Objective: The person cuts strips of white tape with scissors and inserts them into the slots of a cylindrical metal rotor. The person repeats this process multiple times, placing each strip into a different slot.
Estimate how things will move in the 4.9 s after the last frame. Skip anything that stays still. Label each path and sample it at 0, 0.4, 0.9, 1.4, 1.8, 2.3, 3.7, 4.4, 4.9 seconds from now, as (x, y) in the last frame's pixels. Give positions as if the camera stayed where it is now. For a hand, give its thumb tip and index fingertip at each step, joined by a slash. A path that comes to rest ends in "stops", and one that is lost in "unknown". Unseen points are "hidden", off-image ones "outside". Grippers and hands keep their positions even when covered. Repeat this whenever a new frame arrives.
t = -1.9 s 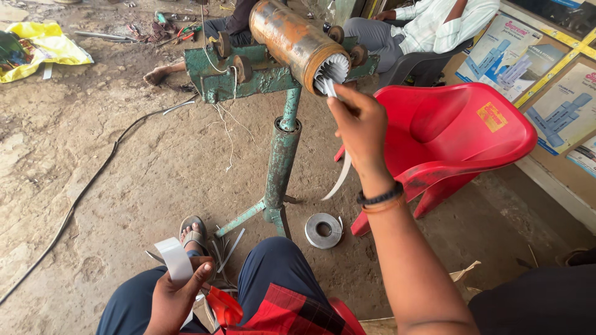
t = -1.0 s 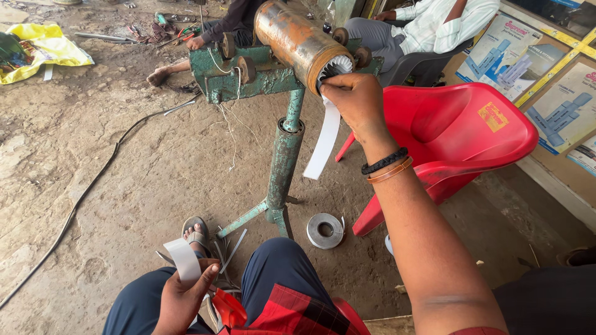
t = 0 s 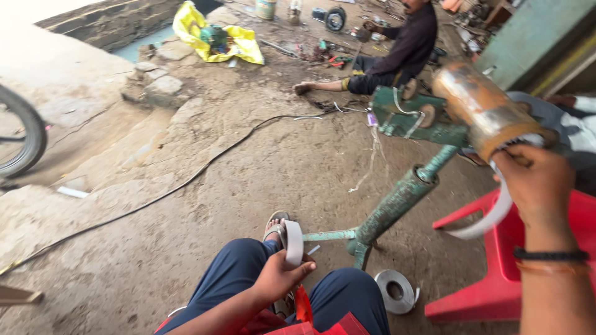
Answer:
white tape strip: (495, 212) (498, 226) (488, 218) (492, 240) (498, 171) (479, 230) (477, 220) (504, 163) (497, 161)
white tape strip: (294, 243) (294, 244) (293, 246) (293, 245) (289, 246) (281, 247) (275, 246) stops
orange-handled scissors: (301, 300) (301, 298) (299, 300) (300, 300) (298, 303) (292, 300) (285, 298) stops
left hand: (314, 265)/(309, 265) (315, 266)/(309, 266) (314, 267)/(307, 267) (312, 266)/(306, 267) (305, 269)/(302, 268) (300, 269)/(298, 269) (291, 267)/(290, 266) stops
right hand: (496, 154)/(501, 157) (489, 165)/(497, 159) (495, 159)/(494, 163) (498, 164)/(499, 178) (498, 172)/(500, 175) (500, 162)/(500, 172) (497, 160)/(494, 172) (505, 164)/(506, 172) (503, 162)/(496, 170)

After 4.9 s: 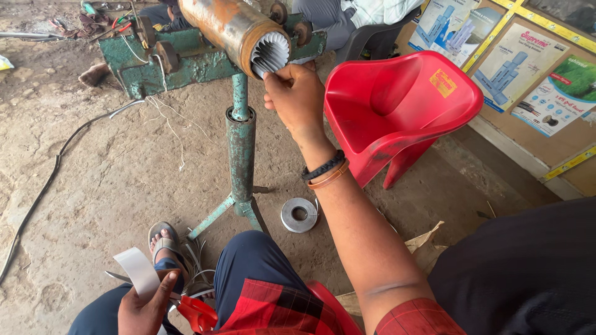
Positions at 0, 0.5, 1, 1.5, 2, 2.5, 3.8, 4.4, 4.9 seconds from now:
rusty cylindrical metal rotor: (233, 28) (232, 25) (229, 25) (232, 29) (244, 36) stops
white tape strip: (263, 71) hidden hidden hidden (276, 78) (279, 84) (274, 92) (282, 90) (272, 70)
right hand: (266, 70)/(267, 79) (230, 64)/(293, 8) (234, 66)/(282, 14) (237, 79)/(256, 17) (252, 83)/(284, 42) (271, 87)/(275, 78) (265, 80)/(267, 74) (269, 76)/(273, 72) (274, 76)/(277, 71)

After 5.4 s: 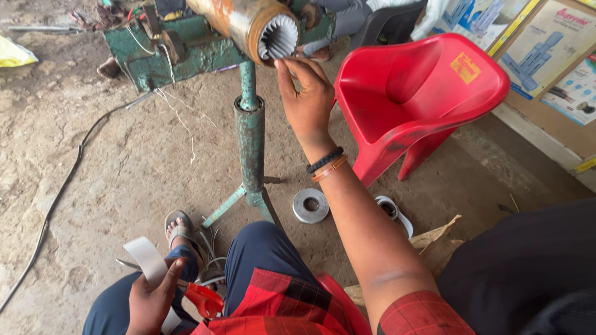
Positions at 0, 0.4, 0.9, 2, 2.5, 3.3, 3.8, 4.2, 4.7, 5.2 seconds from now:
right hand: (279, 63)/(283, 57) (281, 66)/(284, 59) (281, 65)/(283, 57) (296, 68)/(289, 63) (294, 68)/(287, 63) (291, 67)/(285, 62) (289, 66)/(285, 61) (286, 66)/(286, 61) (281, 64)/(281, 62) (278, 65)/(292, 50)

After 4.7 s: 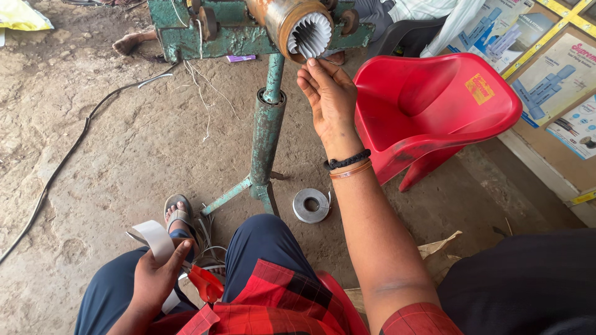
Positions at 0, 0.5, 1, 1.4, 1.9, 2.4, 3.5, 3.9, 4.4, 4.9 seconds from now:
rusty cylindrical metal rotor: (292, 20) (292, 20) (286, 17) (288, 18) (282, 22) (305, 43) stops
white tape strip: (157, 241) (156, 240) (155, 241) (155, 242) (154, 242) (154, 246) (197, 187) (152, 223) (186, 232) (184, 236)
orange-handled scissors: (196, 274) (194, 275) (194, 274) (193, 275) (193, 275) (193, 276) (204, 254) (232, 225) (234, 221) (230, 224)
left hand: (186, 245)/(186, 248) (185, 244)/(184, 247) (184, 244)/(184, 247) (183, 246)/(179, 253) (183, 245)/(182, 248) (182, 247)/(181, 247) (213, 206)/(212, 211) (169, 216)/(191, 225) (197, 240)/(208, 261) (195, 243)/(200, 268)
right hand: (313, 63)/(312, 61) (311, 63)/(325, 51) (275, 53)/(331, 3) (272, 56)/(325, 1) (279, 64)/(310, 3) (277, 82)/(329, 25) (201, 268)/(192, 234) (214, 229)/(215, 236) (218, 228)/(215, 237) (215, 235)/(211, 241)

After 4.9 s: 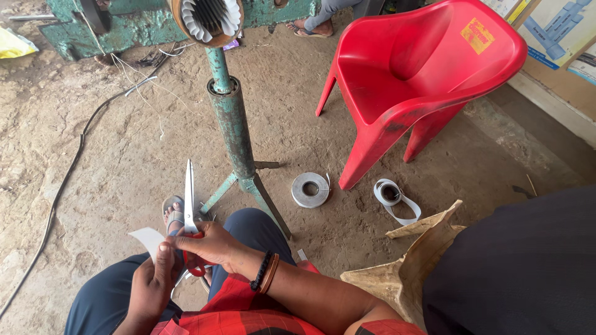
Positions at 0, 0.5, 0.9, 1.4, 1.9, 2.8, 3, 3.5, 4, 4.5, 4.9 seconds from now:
white tape strip: (152, 242) (155, 241) (168, 236) (170, 232) (171, 290) (172, 293) (169, 283) (163, 264) (166, 254) (165, 242) (166, 255)
white tape strip: hidden hidden hidden hidden (173, 219) (173, 221) (166, 220) (172, 222) (181, 224) (193, 228) (196, 229)
orange-handled scissors: (190, 225) (191, 228) (196, 221) (204, 212) (203, 213) (199, 217) (199, 217) (196, 221) (203, 217) (220, 207) (224, 207)
left hand: (163, 248)/(176, 271) (159, 247)/(177, 268) (147, 239)/(182, 259) (159, 236)/(184, 237) (163, 237)/(179, 239) (169, 241)/(171, 244) (163, 239)/(172, 241) (156, 245)/(177, 255) (172, 252)/(186, 260) (176, 251)/(189, 257) (184, 266)/(190, 271)
right hand: (172, 239)/(173, 245) (169, 245)/(174, 248) (178, 243)/(177, 239) (185, 230)/(187, 228) (187, 231)/(187, 228) (176, 236)/(175, 229) (175, 237)/(176, 233) (172, 240)/(172, 238) (177, 232)/(187, 240) (192, 212)/(201, 225) (195, 214)/(206, 226)

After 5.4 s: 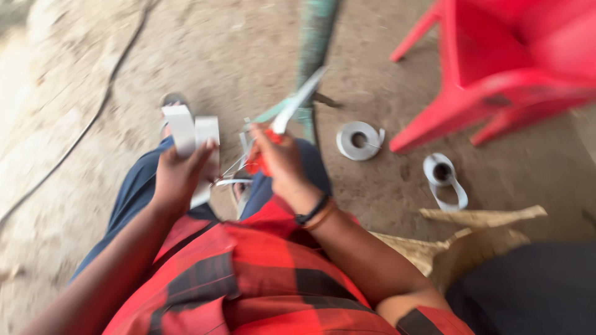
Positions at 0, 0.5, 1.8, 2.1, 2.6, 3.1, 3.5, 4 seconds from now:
white tape strip: (183, 135) (168, 137) (128, 116) (74, 101) (89, 97) (93, 102) (88, 97) (87, 94)
white tape strip: (208, 138) (186, 127) (163, 102) (115, 82) (131, 84) (133, 88) (127, 83) (129, 82)
orange-handled scissors: (279, 126) (272, 121) (215, 133) (202, 147) stops
left hand: (208, 145)/(213, 150) (196, 138)/(196, 140) (167, 114)/(169, 117) (116, 90)/(120, 92) (136, 96)/(138, 96) stops
right hand: (253, 127)/(252, 132) (251, 134)/(258, 124) (223, 161)/(217, 136) (217, 179)/(206, 146) stops

